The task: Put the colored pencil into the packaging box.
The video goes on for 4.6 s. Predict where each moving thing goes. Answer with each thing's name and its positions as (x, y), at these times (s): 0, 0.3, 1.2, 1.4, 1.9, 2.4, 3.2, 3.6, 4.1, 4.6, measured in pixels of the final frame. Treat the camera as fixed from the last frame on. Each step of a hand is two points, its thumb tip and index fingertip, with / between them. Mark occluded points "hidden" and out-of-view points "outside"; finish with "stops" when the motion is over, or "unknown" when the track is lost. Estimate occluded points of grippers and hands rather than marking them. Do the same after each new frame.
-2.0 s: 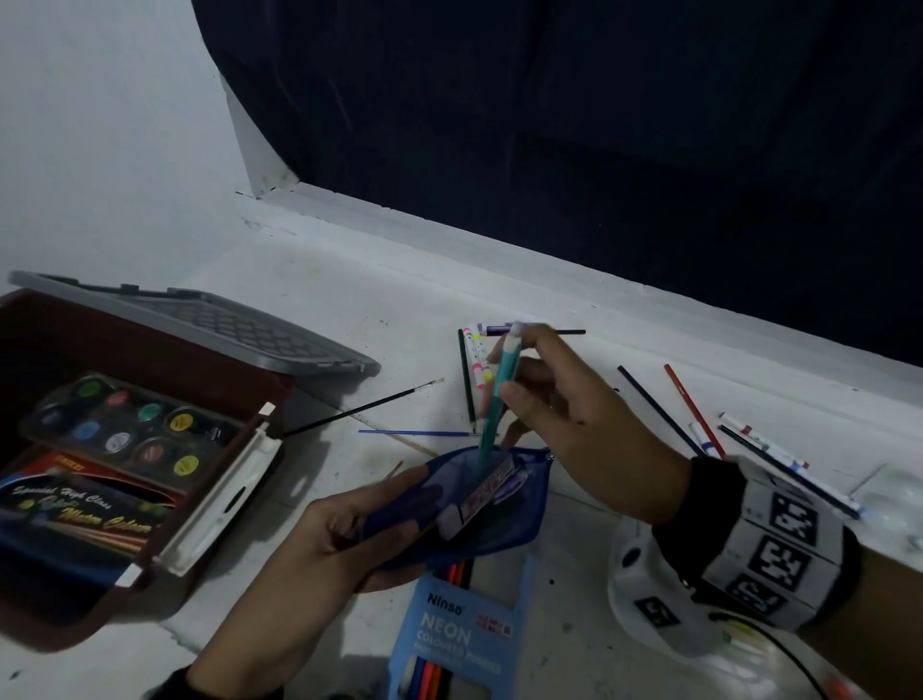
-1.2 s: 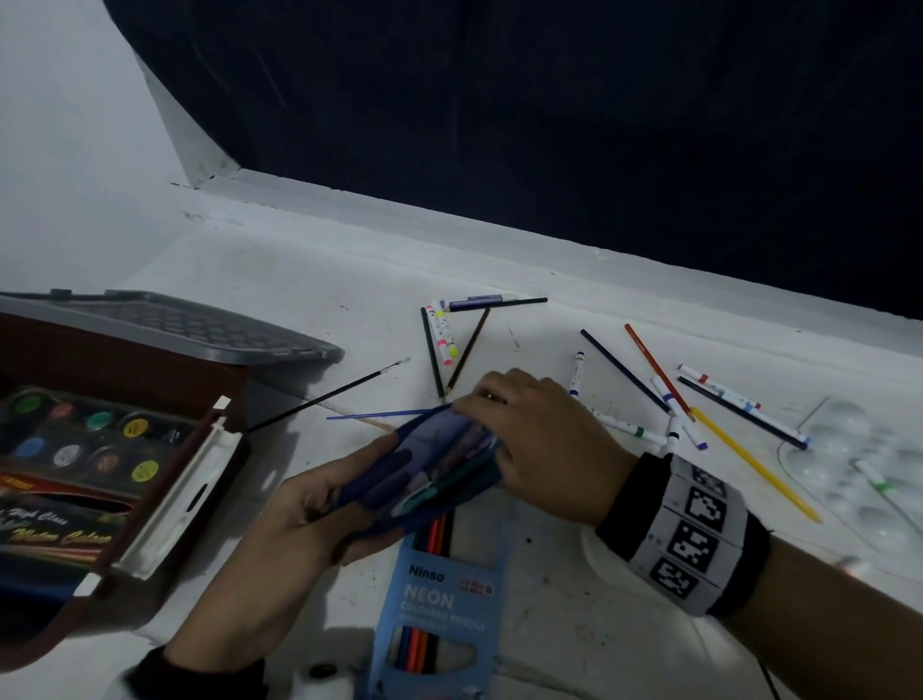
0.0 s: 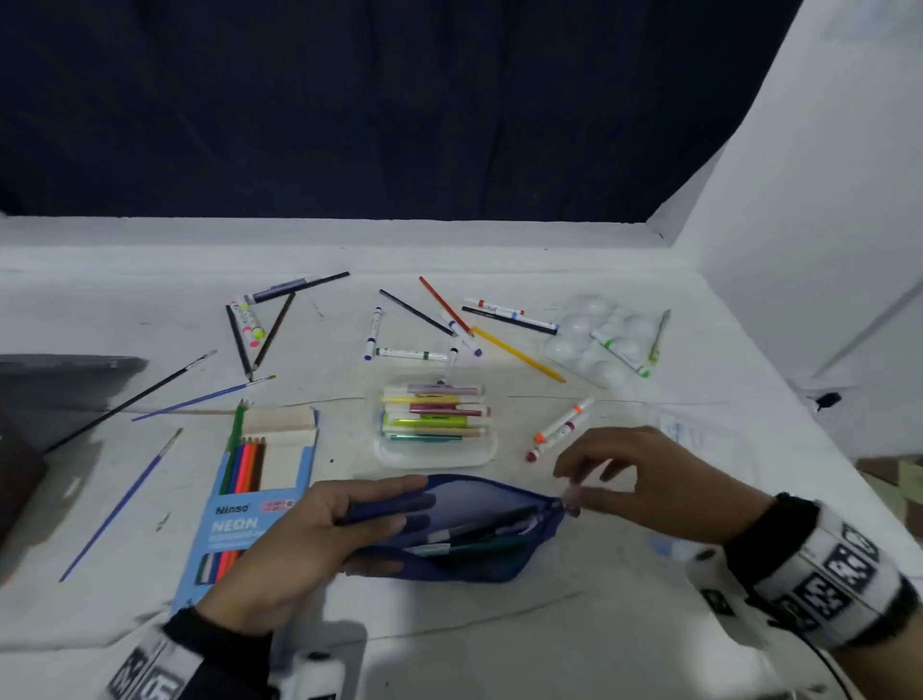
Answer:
blue mesh zipper pouch: (454, 530) (472, 507) (475, 512) (461, 517) (402, 533) (420, 526) (471, 510) (453, 514) (454, 529) (401, 511)
teal pen: (476, 547) (509, 524) (528, 519) (511, 527) hidden hidden hidden hidden hidden hidden
gray pen with light green cap: (659, 336) (659, 336) (586, 325) (531, 402) (441, 547) (398, 542) hidden hidden hidden hidden
left hand: (401, 518)/(423, 480) (442, 494)/(461, 457) (450, 515)/(467, 470) (436, 535)/(454, 478) (344, 567)/(377, 504) (370, 529)/(386, 485) (497, 449)/(482, 459) (453, 474)/(420, 497) (332, 527)/(314, 566) (243, 537)/(247, 562)
right hand: (565, 492)/(561, 480) (658, 374)/(643, 369) (607, 341)/(598, 334) (545, 396)/(528, 396) (473, 486)/(442, 485) (492, 491)/(487, 479) (482, 485)/(479, 480) (490, 490)/(497, 486) (551, 524)/(561, 519) (464, 532)/(464, 529)

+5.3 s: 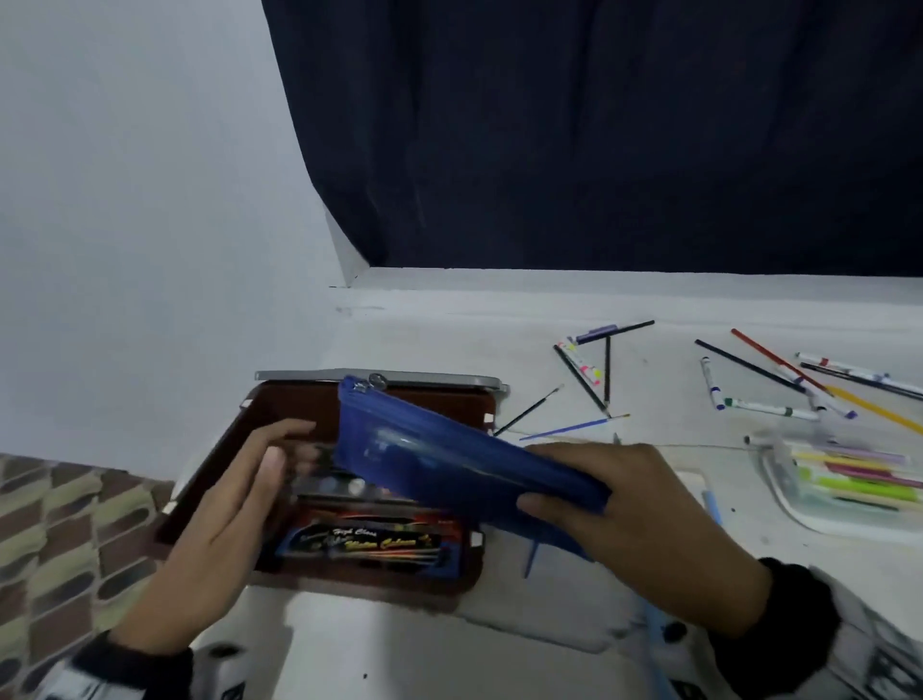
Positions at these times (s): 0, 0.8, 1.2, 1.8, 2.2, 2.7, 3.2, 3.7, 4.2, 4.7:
blue mesh zipper pouch: (461, 465) (358, 510) (357, 530) (321, 547) stops
purple highlighter: (596, 332) (596, 332) (596, 332) (596, 332) (596, 332) (589, 334) (610, 323) (772, 317) outside (869, 495)
left hand: (270, 454)/(314, 429) (293, 502)/(288, 494) (292, 498)/(317, 501) (467, 442)/(475, 446) (627, 415)/(616, 414) (631, 418)/(629, 413) (635, 403)/(641, 414) (739, 378)/(762, 379) (862, 449)/(867, 433) (809, 462)/(782, 414)
right hand: (524, 498)/(509, 474) (388, 497)/(365, 487) (342, 549)/(381, 553) (589, 441)/(576, 441) (707, 366)/(692, 365) (629, 328)/(617, 332) (646, 314)/(632, 318) (832, 332)/(811, 333) outside outside/(903, 489)

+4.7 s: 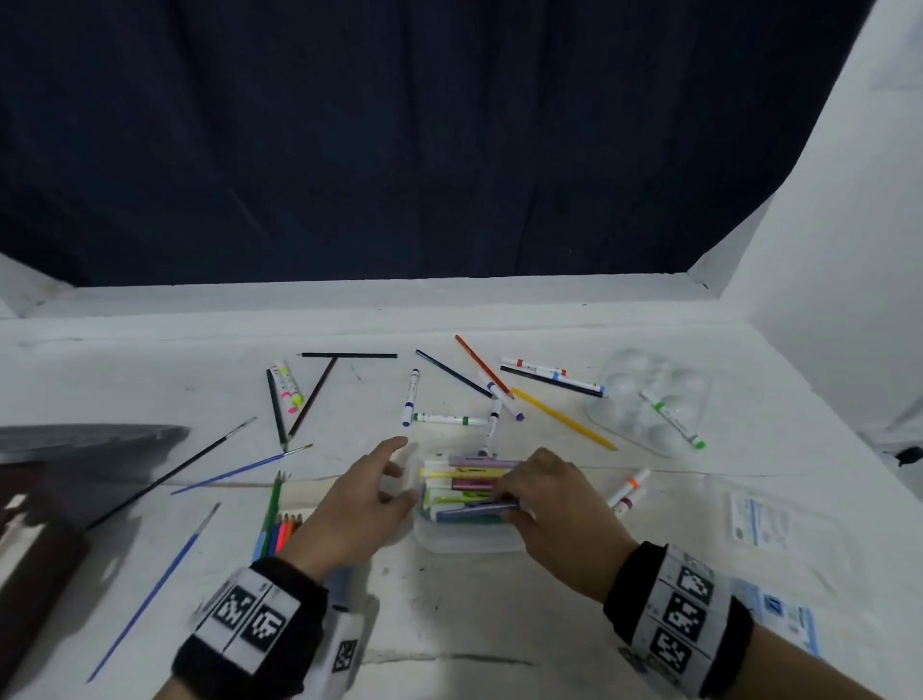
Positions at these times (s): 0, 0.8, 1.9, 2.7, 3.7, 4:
purple highlighter: (469, 511) (434, 522) (447, 596) hidden hidden hidden
clear plastic container of highlighters: (469, 494) (438, 489) (458, 580) (467, 560) (466, 559) (452, 557)
white plastic lid: (469, 540) (469, 540) (462, 508) (466, 550) (464, 551) (447, 551)
left hand: (419, 486)/(414, 436) (376, 492)/(386, 460) (377, 538)/(401, 519) (390, 551)/(397, 515) (399, 592)/(407, 511) (355, 554)/(357, 517)
right hand: (504, 505)/(490, 502) (500, 459)/(509, 459) (518, 525)/(509, 491) (498, 551)/(511, 507) (492, 553)/(511, 474) (436, 636)/(429, 487)

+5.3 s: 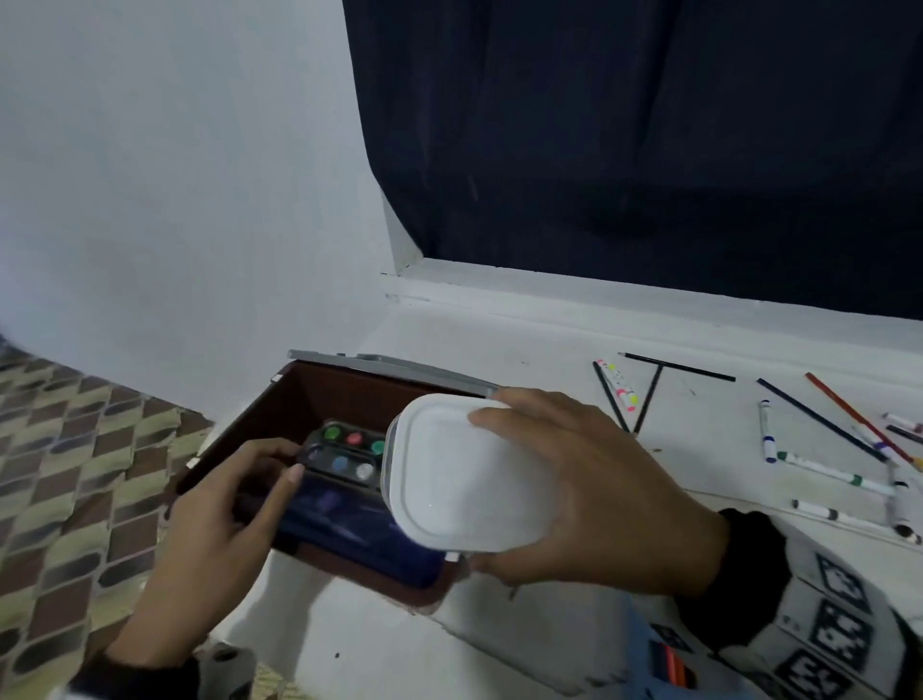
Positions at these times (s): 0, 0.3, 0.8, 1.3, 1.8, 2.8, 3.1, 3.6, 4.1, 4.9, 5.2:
clear plastic container of highlighters: (469, 479) (415, 477) (398, 504) (386, 485) (371, 474) (298, 434) stops
white plastic lid: (473, 472) (351, 453) (317, 473) (298, 451) (279, 442) (318, 462) (318, 462) (318, 462) hidden hidden hidden
left hand: (300, 477)/(306, 464) (249, 428)/(264, 410) (239, 418)/(258, 391) (257, 443)/(262, 396) (244, 437)/(268, 408) (644, 622)/(647, 588) (657, 592)/(645, 539) (742, 581)/(723, 534) (760, 525)/(755, 518) (638, 417)/(641, 413) (629, 428)/(628, 422)
right hand: (475, 584)/(462, 420) (322, 532)/(342, 405) (332, 525)/(304, 436) (356, 440)/(359, 431) (317, 429)/(323, 417) (780, 664)/(770, 630) outside/(719, 603) (825, 698)/(794, 586) outside outside outside/(912, 474)

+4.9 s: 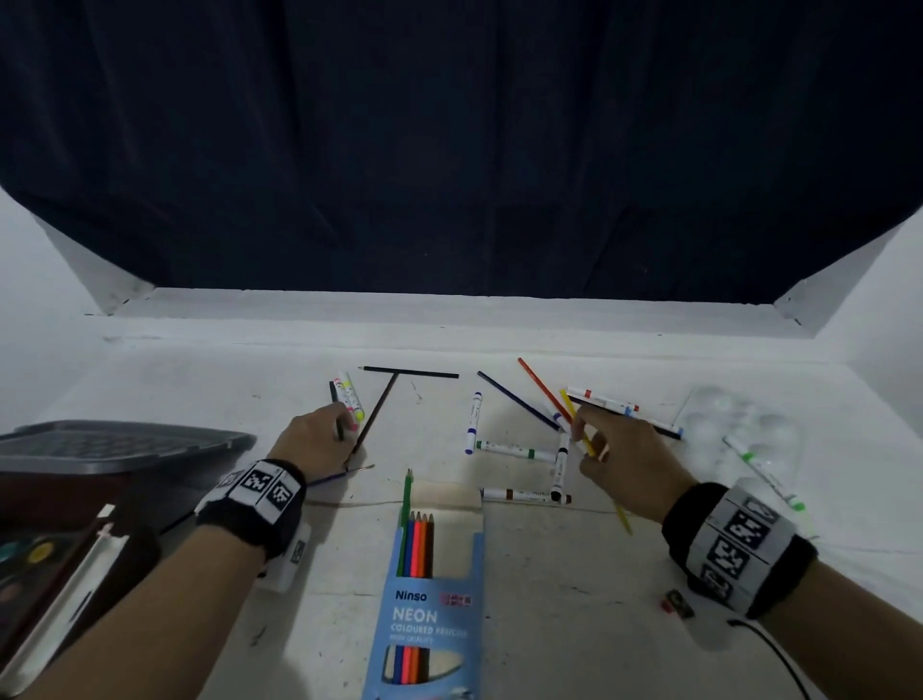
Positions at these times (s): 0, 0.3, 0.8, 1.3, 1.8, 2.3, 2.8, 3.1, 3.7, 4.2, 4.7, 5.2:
yellow colored pencil: (596, 460) (543, 476) (501, 460) (496, 473) (486, 495) (475, 511) (457, 526) (453, 545) (445, 578) (442, 552) stops
dark green colored pencil: (336, 410) (336, 411) (340, 417) (362, 469) (426, 495) (435, 532) (437, 545) (432, 558) stops
dark purple colored pencil: (518, 400) (518, 400) (518, 400) (518, 400) (518, 400) (518, 400) (518, 400) (518, 400) (518, 400) (518, 400) (522, 420) (508, 445)
dark blue colored pencil: (623, 417) (623, 417) (623, 417) (623, 417) (623, 417) (623, 417) (623, 417) (623, 417) (623, 417) (623, 417) (595, 415) (583, 383)
white marker with dark green cap: (515, 450) (515, 450) (515, 450) (515, 450) (515, 450) (515, 450) (515, 450) (515, 450) (515, 450) (515, 450) (515, 450) (506, 477)
left hand: (350, 437)/(351, 433) (346, 449)/(341, 444) (346, 461)/(338, 456) (338, 437)/(327, 423) (418, 439)/(412, 415) (446, 491)/(435, 462) (420, 564)/(428, 504) (414, 596)/(425, 509) (413, 594)/(429, 526) (505, 415)/(514, 393) (504, 406)/(511, 412) (493, 421)/(511, 428)
right hand: (582, 461)/(578, 443) (546, 463)/(511, 457) (485, 454)/(471, 476) (483, 459)/(479, 471) (481, 478)/(485, 461) (463, 496)/(475, 458) (448, 521)/(443, 487) (455, 550)/(435, 535) (450, 547)/(431, 548) (621, 439)/(610, 417) (633, 424)/(621, 414) (601, 395)/(599, 389)

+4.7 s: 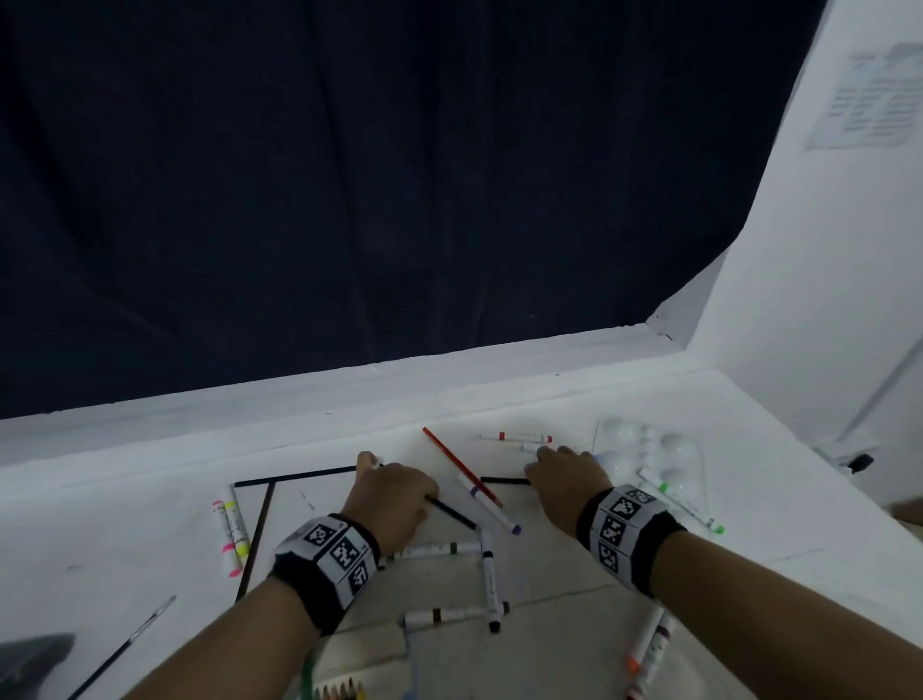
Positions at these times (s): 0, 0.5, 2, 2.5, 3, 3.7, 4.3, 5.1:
dark purple colored pencil: (437, 504) (426, 545) (363, 661) outside outside stops
dark blue colored pencil: (512, 481) (493, 458) (404, 653) (390, 684) outside outside stops
brown colored pencil: (255, 540) (255, 540) (255, 540) (255, 540) (255, 540) (255, 540) (270, 542) (262, 624)
red colored pencil: (461, 466) (461, 466) (461, 466) (461, 466) (461, 466) (461, 466) (453, 459) (424, 531)
white marker with dark green cap: (437, 550) (430, 589) (396, 615) stops
left hand: (413, 497)/(422, 501) (402, 524)/(426, 524) (380, 664)/(361, 603) outside/(383, 687) outside (243, 630)/(244, 633) (239, 590)/(239, 603) (169, 577)/(168, 569)
right hand: (552, 485)/(538, 473) (514, 469)/(510, 461) (394, 646)/(405, 665) outside/(394, 666) outside (410, 618)/(395, 630) (447, 511)/(464, 519) (411, 521)/(410, 527)

